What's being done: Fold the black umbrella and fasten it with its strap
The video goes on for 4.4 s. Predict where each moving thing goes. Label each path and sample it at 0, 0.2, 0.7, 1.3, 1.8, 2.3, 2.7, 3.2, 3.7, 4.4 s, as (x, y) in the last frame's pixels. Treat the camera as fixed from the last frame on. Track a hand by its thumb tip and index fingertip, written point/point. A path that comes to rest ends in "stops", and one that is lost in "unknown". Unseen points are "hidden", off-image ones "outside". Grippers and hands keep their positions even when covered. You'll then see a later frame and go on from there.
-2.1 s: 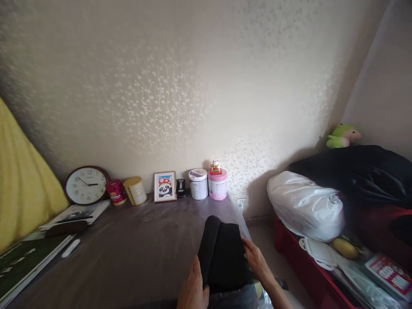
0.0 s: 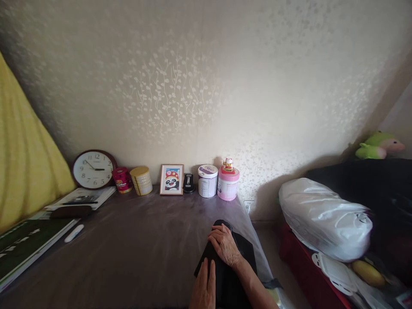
left hand: (202, 286)/(212, 263) (200, 286)/(212, 263) (206, 307)/(211, 262) outside/(210, 262) outside/(210, 267) outside/(200, 278) (210, 291)/(216, 265) (207, 297)/(215, 263) (210, 298)/(212, 260) (205, 305)/(207, 260)
right hand: (211, 236)/(206, 243) (214, 225)/(209, 230) (257, 239)/(253, 241) (245, 250)/(243, 251) (218, 229)/(216, 228) (209, 234)/(209, 230) (206, 246)/(199, 243) (210, 240)/(205, 245) (224, 221)/(220, 219) (244, 249)/(244, 247)

